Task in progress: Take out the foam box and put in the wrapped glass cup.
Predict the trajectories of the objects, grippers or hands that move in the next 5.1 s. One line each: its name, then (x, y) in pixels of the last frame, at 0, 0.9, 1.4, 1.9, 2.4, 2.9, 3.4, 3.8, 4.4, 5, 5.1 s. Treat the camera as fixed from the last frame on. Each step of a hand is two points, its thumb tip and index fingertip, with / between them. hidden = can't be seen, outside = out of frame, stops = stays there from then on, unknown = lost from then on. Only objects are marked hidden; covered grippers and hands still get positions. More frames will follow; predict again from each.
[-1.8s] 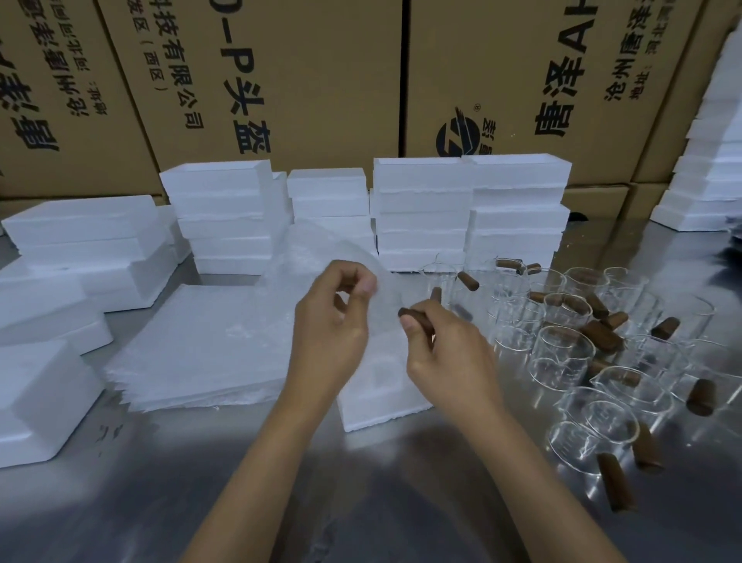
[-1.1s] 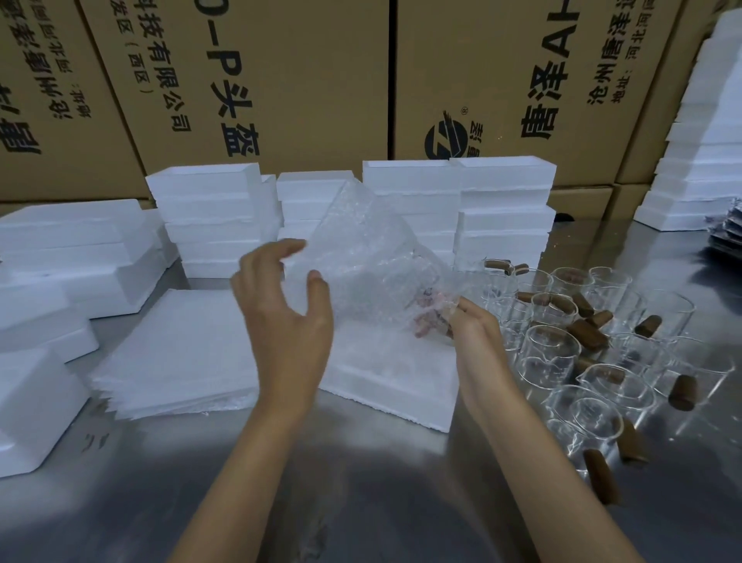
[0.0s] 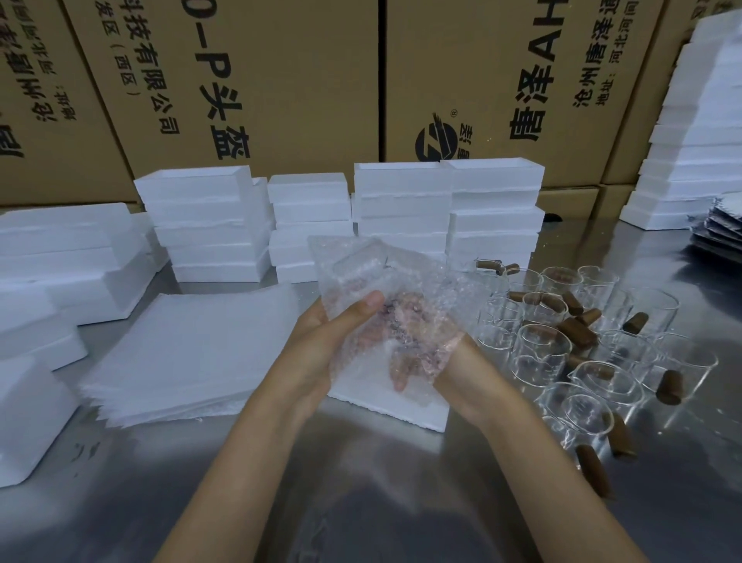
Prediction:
glass cup with wooden handle: (369, 300) (320, 287) (361, 355) (370, 382) (366, 376) (373, 383) (382, 385) (389, 377) (369, 328) (374, 333) (375, 334)
bubble wrap sheet: (392, 302) (355, 271) (377, 323) (373, 353) (364, 366) (372, 386) (394, 384) (403, 378) (381, 325) (385, 332) (385, 331)
white foam box base: (392, 392) (392, 392) (392, 392) (392, 392) (392, 392) (392, 392) (392, 392) (399, 350) (394, 370) (403, 361) (406, 361)
left hand: (383, 300)/(380, 283) (327, 266)/(338, 265) (347, 359)/(354, 321) (364, 374)/(371, 352) (354, 356)/(360, 335) (360, 356)/(378, 373) (392, 378)/(369, 389) (408, 403)/(382, 384) (381, 343)/(379, 299) (377, 342)/(385, 313) (379, 340)/(386, 312)
right hand: (391, 307)/(371, 301) (362, 332)/(361, 310) (383, 321)/(405, 352) (392, 343)/(409, 346) (381, 361)/(394, 381) (392, 359)/(369, 373) (439, 315)/(418, 311) (440, 341)/(445, 314) (435, 341)/(438, 321) (442, 334)/(442, 319) (445, 332)/(442, 318)

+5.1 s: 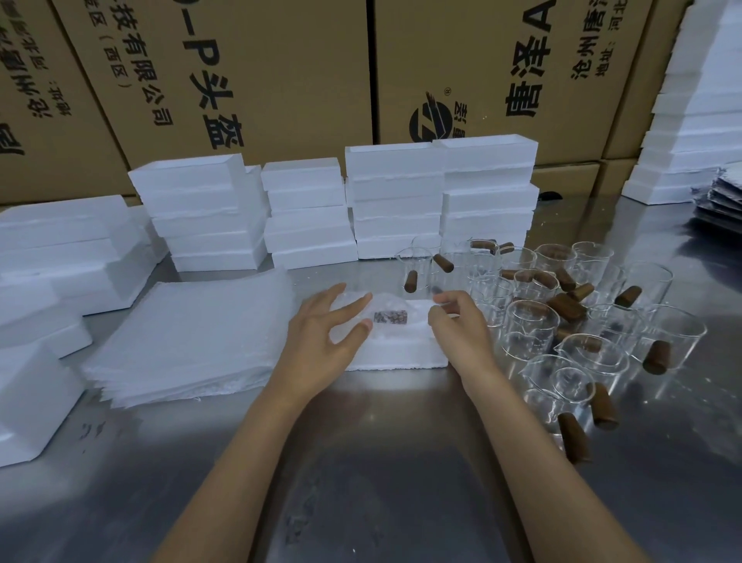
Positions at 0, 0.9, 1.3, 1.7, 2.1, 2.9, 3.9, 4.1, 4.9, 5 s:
white foam box base: (388, 337) (384, 332) (384, 332) (384, 334) (381, 344) (381, 344) (383, 337) (385, 336) (333, 285) (279, 262)
white foam box lid: (308, 229) (313, 229) (312, 229) (300, 219) (391, 281) (377, 304) (378, 296) (381, 293) (325, 236) (270, 215)
left hand: (368, 320)/(374, 293) (298, 254)/(277, 232) (291, 243)/(281, 233) (275, 234)/(263, 221) (346, 291)/(335, 275) (335, 319)/(327, 307) (338, 307)/(323, 305) (338, 308)/(326, 304) (314, 313)/(307, 242) (262, 294)/(249, 224)
right hand: (435, 311)/(432, 298) (442, 293)/(432, 298) (441, 294)/(431, 299) (443, 295)/(432, 299) (490, 261)/(455, 267) (418, 294)/(428, 270) (419, 287)/(421, 286) (418, 288)/(417, 295) (414, 259)/(398, 268) (414, 265)/(402, 275)

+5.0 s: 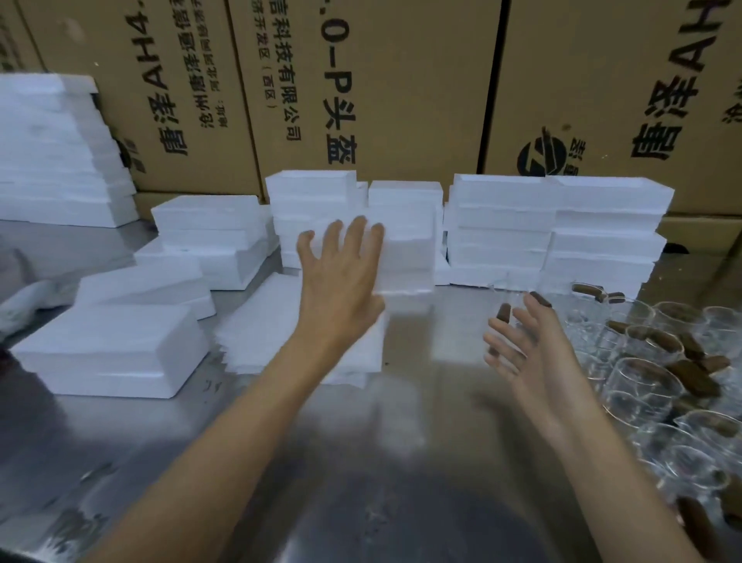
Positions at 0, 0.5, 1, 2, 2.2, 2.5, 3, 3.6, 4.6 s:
white foam box base: (380, 273) (189, 263) (157, 281) (170, 261) stops
white foam box lid: (377, 229) (185, 226) (150, 243) (171, 231) stops
white foam box base: (311, 185) (311, 185) (311, 185) (311, 185) (311, 185) (314, 183) (307, 179) (455, 315) (455, 361)
left hand: (366, 300)/(369, 236) (190, 277)/(192, 227) (160, 302)/(152, 241) (307, 279)/(312, 225) (379, 283)/(376, 243) (386, 218)/(373, 177) (326, 195)/(337, 177) (474, 350)/(511, 322) (360, 316)/(354, 322)
right hand: (521, 299)/(502, 306) (519, 311)/(506, 311) (530, 312)/(517, 314) (508, 328)/(503, 332) (495, 328)/(493, 329) (484, 335)/(487, 327) (484, 336)/(486, 330) (547, 336)/(531, 329) (514, 313)/(528, 298)

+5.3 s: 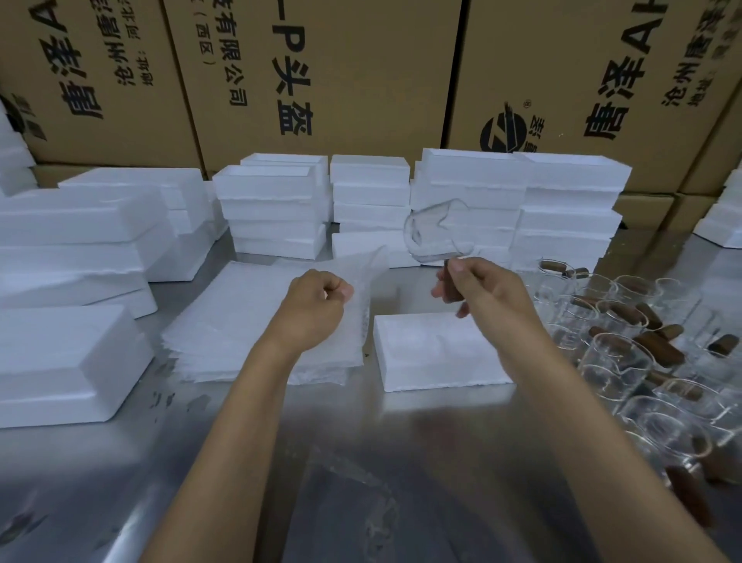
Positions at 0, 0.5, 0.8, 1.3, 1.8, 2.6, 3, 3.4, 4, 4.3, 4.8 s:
glass cup with wooden handle: (441, 236) (394, 301) (404, 308) (402, 303) (400, 299) (392, 314) (399, 311) (400, 305) (409, 300) (401, 292) (370, 261)
bubble wrap sheet: (290, 308) (335, 307) (385, 296) (384, 261) (387, 296) (408, 309) (430, 311) (434, 313) (453, 313) (443, 313) (398, 263)
left hand: (348, 282)/(351, 295) (347, 268)/(361, 274) (406, 278)/(414, 286) (436, 291)/(445, 297) (335, 228)/(296, 192) (389, 272)/(389, 267) (409, 268)/(412, 265) (408, 253)/(416, 265) (417, 265)/(429, 268) (414, 260)/(429, 268) (363, 241)/(373, 229)
right hand: (451, 260)/(439, 278) (421, 316)/(427, 327) (425, 306)/(433, 332) (438, 303)/(429, 321) (445, 299)/(435, 315) (425, 307)/(416, 323) (430, 309)/(406, 317) (439, 305)/(414, 306) (436, 295)/(407, 317) (414, 309)/(429, 380) (445, 290)/(404, 334)

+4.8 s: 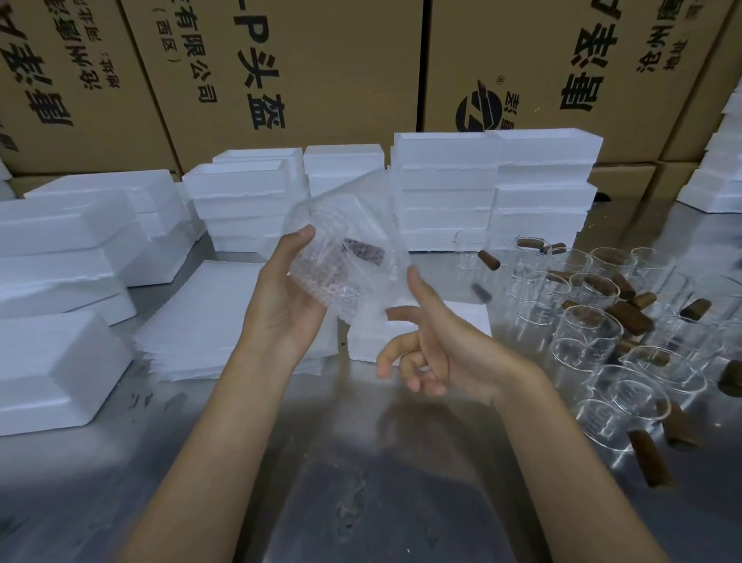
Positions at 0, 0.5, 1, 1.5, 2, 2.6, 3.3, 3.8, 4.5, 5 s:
white foam box base: (415, 330) (415, 330) (415, 330) (415, 330) (415, 330) (415, 330) (415, 330) (415, 330) (415, 330) (430, 315)
glass cup with wooden handle: (330, 250) (366, 274) (382, 294) (398, 343) (402, 359) (392, 362) (409, 363) (398, 366) (402, 364) (425, 364)
bubble wrap sheet: (348, 250) (401, 256) (412, 275) (426, 323) (408, 351) (397, 365) (423, 367) (403, 374) (404, 372) (443, 367)
left hand: (320, 231)/(333, 218) (373, 268)/(379, 248) (386, 325)/(399, 272) (400, 381)/(415, 325) (406, 353)/(407, 334) (377, 347)/(384, 342) (413, 360)/(385, 369) (405, 340)/(404, 326) (417, 351)/(410, 328) (456, 368)/(443, 353)
right hand: (401, 273)/(373, 321) (438, 258)/(430, 255) (455, 277)/(440, 259) (450, 277)/(454, 269) (389, 301)/(390, 298) (397, 339)/(398, 356) (455, 299)/(440, 333) (407, 340)/(404, 362) (408, 354)/(410, 330) (473, 311)/(450, 294)

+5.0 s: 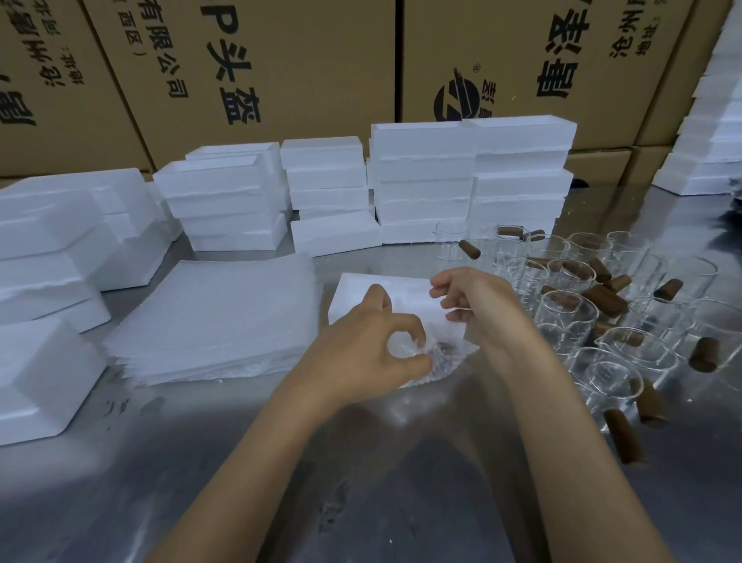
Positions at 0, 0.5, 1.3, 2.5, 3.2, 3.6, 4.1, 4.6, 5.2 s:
white foam box base: (400, 305) (400, 308) (404, 323) (394, 317) (402, 316) (397, 331) stops
white foam box lid: (336, 232) (336, 232) (336, 232) (344, 229) (337, 212) (404, 242) (401, 281) (399, 290) (396, 292)
glass cup with wooden handle: (406, 355) (406, 356) (375, 298) (368, 301) (368, 301) (368, 301) hidden hidden hidden
bubble wrap sheet: (423, 358) (417, 359) (387, 297) (373, 300) (373, 300) (373, 300) hidden hidden hidden
left hand: (436, 358)/(423, 344) (415, 378)/(401, 352) (369, 314)/(385, 274) (315, 253)/(301, 218) (310, 239)/(307, 185) (354, 282)/(369, 221) (352, 316)/(377, 250) (359, 333)/(377, 266) (397, 317)/(377, 264)
right hand: (453, 300)/(429, 284) (448, 303)/(447, 278) (442, 315)/(437, 288) (441, 279)/(429, 281) (477, 257)/(430, 281) (490, 257)/(446, 276) (488, 254)/(446, 268) (475, 256)/(442, 274) (426, 269)/(430, 277)

